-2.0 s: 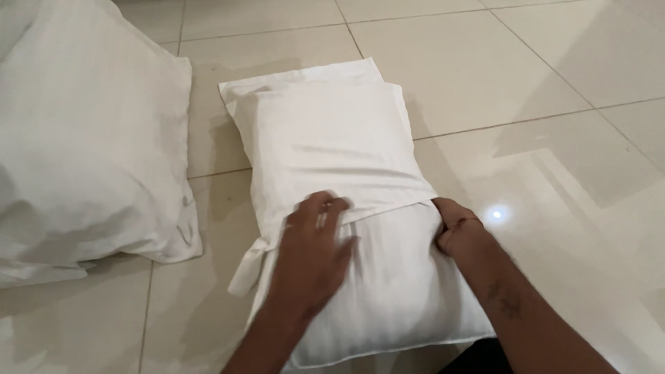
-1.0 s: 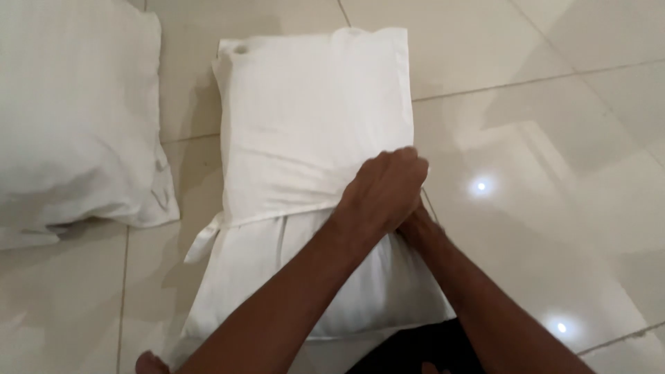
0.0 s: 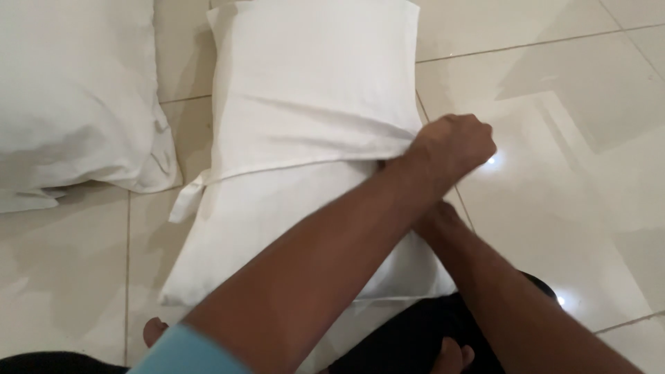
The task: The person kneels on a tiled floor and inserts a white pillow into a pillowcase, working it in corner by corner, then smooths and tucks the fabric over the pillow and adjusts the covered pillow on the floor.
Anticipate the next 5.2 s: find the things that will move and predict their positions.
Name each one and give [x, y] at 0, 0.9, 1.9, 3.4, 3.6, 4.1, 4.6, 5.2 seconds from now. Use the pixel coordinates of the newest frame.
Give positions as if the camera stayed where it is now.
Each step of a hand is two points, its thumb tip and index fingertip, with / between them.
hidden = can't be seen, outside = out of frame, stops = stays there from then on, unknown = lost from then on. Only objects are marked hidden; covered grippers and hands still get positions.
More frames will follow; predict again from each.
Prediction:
white pillow: [286, 192] [315, 228] [304, 237] [315, 230] [388, 201] [381, 190] [393, 177] [371, 178]
white striped pillowcase: [317, 83] [307, 63] [310, 71] [318, 82] [324, 80] [310, 63] [286, 49] [310, 53]
left hand: [440, 155]/[453, 149] [368, 108]/[370, 97] [282, 153]/[278, 151] [241, 195]/[233, 167] [241, 189]/[239, 170] [248, 183]/[253, 165] [239, 178]/[244, 143] [208, 190]/[215, 171]
right hand: [393, 150]/[395, 130] [320, 165]/[336, 122] [286, 188]/[293, 152] [301, 174]/[304, 153] [299, 184]/[302, 160] [261, 190]/[284, 142] [291, 151]/[290, 128] [235, 151]/[265, 119]

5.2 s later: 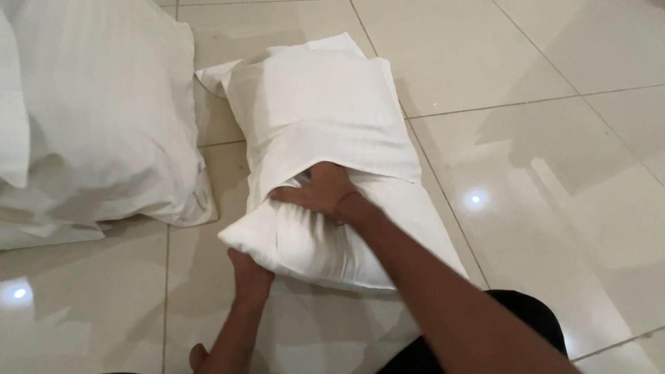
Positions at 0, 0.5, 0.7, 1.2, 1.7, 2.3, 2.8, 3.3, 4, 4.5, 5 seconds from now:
white pillow: [384, 208] [343, 228] [350, 231] [325, 240] [302, 236] [309, 199] [433, 178] [380, 229] [454, 231] [397, 245] [390, 208]
white striped pillowcase: [327, 114] [328, 129] [333, 131] [328, 133] [338, 132] [358, 120] outside [372, 110] [373, 134] [363, 135] [385, 104]
left hand: [245, 226]/[248, 210] [210, 228]/[202, 206] [263, 216]/[249, 189] [450, 305]/[432, 235] [403, 245]/[384, 199] [396, 316]/[411, 225] [398, 169]/[372, 117] [315, 213]/[299, 202] [375, 221]/[379, 219] [348, 231]/[342, 207] [282, 213]/[291, 216]
right hand: [279, 191]/[298, 166] [424, 192]/[422, 184] [440, 208]/[429, 209] [406, 209]/[398, 198] [424, 209]/[413, 211] [434, 195]/[426, 192] [375, 40]/[378, 35] [381, 181]/[383, 171] [373, 209]/[381, 184] [452, 183]/[453, 189] [483, 114]/[487, 105]

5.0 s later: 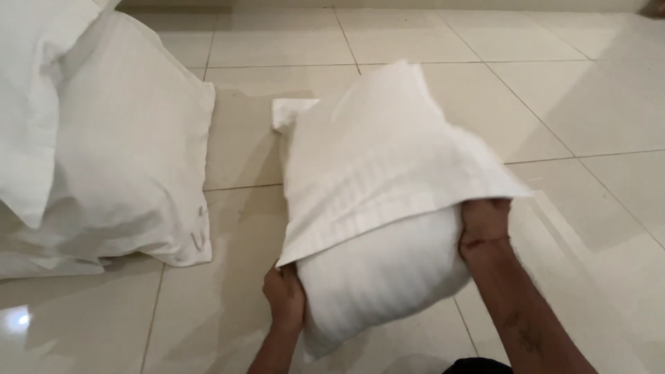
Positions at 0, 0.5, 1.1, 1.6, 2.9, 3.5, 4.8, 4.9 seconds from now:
white pillow: [384, 260] [381, 261] [401, 256] [386, 272] [357, 281] [325, 268] [322, 279] [315, 278]
white striped pillowcase: [379, 161] [373, 133] [360, 121] [344, 171] [329, 183] [338, 173] [337, 170] [336, 167]
left hand: [280, 260]/[290, 263] [328, 241]/[292, 207] [303, 251]/[291, 223] [270, 253]/[246, 223] [297, 266]/[295, 247] [406, 247]/[405, 245] [322, 216]/[328, 210] [320, 214]/[324, 210]
right hand: [470, 174]/[475, 165] [378, 184]/[388, 166] [310, 216]/[324, 165] [310, 253]/[317, 226] [409, 243]/[426, 232] [360, 342]/[386, 251] [317, 335]/[323, 236] [313, 324]/[322, 232]

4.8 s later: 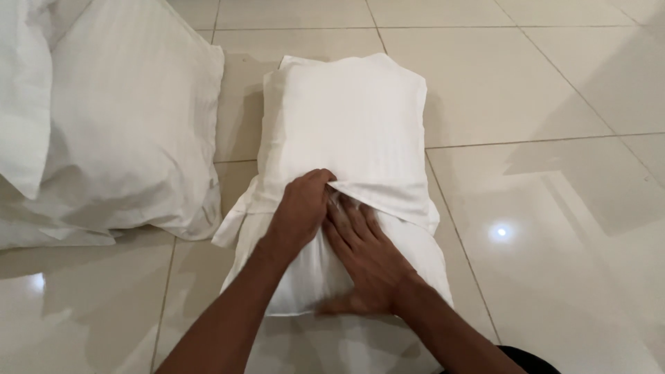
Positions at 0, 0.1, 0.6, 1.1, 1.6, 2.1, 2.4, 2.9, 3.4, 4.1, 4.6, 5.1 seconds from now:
white pillow: [322, 255] [315, 253] [402, 251] [348, 249] [358, 234] [339, 229] [334, 227] [332, 232] [321, 241] [326, 241] [324, 234] [350, 239]
white striped pillowcase: [343, 140] [342, 136] [326, 139] [327, 138] [324, 137] [327, 133] [330, 136] [338, 138] [332, 141] [347, 144] [347, 143] [343, 139]
left hand: [325, 189]/[332, 182] [324, 186]/[328, 183] [329, 254]/[323, 241] [251, 217]/[251, 211] [252, 226]/[256, 227] [254, 226]/[236, 199] [385, 278]/[398, 239] [414, 285]/[427, 234] [417, 267]/[403, 205] [439, 250]/[415, 210] [282, 204]/[273, 180] [243, 215]/[243, 223]
right hand: [314, 311]/[325, 210] [312, 299]/[324, 206] [319, 270]/[334, 248] [271, 336]/[259, 246] [281, 235]/[279, 209] [388, 200]/[385, 189] [430, 220]/[430, 211] [422, 202]/[411, 204] [420, 218]/[424, 220] [444, 254]/[445, 250] [337, 286]/[328, 257] [271, 278]/[278, 208]

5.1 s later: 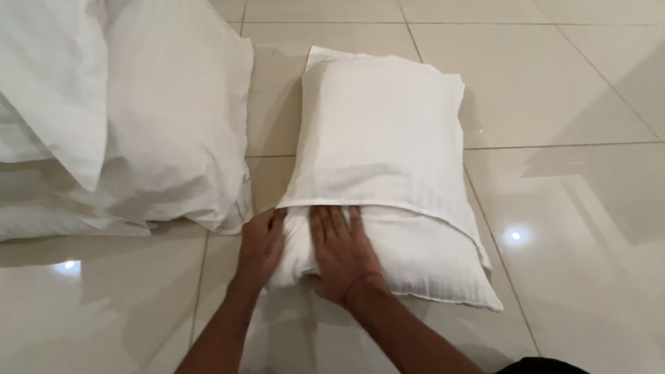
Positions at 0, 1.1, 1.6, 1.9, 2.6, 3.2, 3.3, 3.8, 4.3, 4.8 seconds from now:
white pillow: [390, 244] [394, 223] [352, 236] [359, 236] [425, 248] [423, 249] [421, 247] [401, 232] [410, 230] [390, 246]
white striped pillowcase: [382, 140] [359, 138] [372, 142] [386, 140] [387, 147] [377, 149] [371, 151] [362, 144] [357, 157] [356, 156]
left hand: [279, 214]/[278, 222] [393, 275]/[397, 235] [451, 245]/[438, 198] [465, 243]/[451, 208] [325, 188]/[336, 207] [280, 222]/[263, 205] [289, 228]/[279, 212] [302, 236]/[295, 232] [281, 265]/[272, 249] [360, 272]/[360, 253]
right hand: [308, 279]/[317, 209] [465, 221]/[467, 212] [459, 225]/[448, 239] [487, 234]/[474, 248] [333, 281]/[343, 220] [320, 265]/[328, 209] [319, 270]/[325, 208] [289, 283]/[294, 231] [314, 266]/[320, 234] [463, 229]/[464, 223]

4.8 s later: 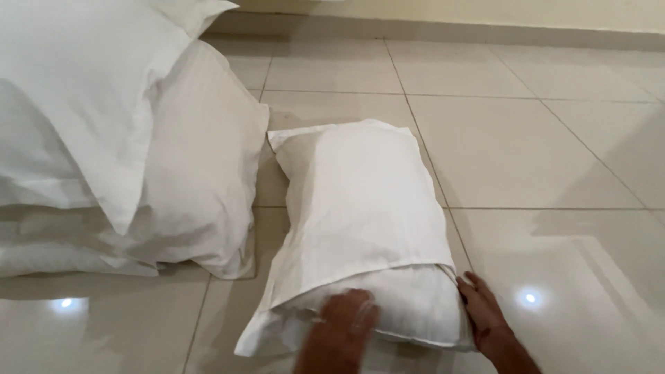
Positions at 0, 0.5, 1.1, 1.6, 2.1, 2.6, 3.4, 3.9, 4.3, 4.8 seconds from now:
white pillow: [390, 296] [352, 292] [356, 277] [435, 297] [303, 317] [422, 312] [431, 297] [385, 307] [413, 302] [373, 290]
white striped pillowcase: [359, 208] [368, 205] [398, 203] [396, 204] [381, 222] [380, 224] [375, 215] [379, 217] [376, 214] [385, 209]
left hand: [360, 321]/[360, 302] [427, 284]/[415, 260] [449, 265]/[438, 255] [357, 230]/[365, 252] [351, 281]/[346, 313] [289, 310]/[271, 274] [316, 324]/[314, 308] [299, 318]/[293, 309] [390, 350]/[396, 337] [442, 289]/[453, 263]
right hand: [460, 280]/[462, 275] [458, 288]/[444, 290] [482, 307]/[484, 322] [372, 288]/[367, 270] [356, 278]/[360, 263] [348, 311]/[345, 291] [329, 298]/[337, 274] [410, 315]/[421, 279] [494, 301]/[482, 283] [477, 301]/[482, 290]

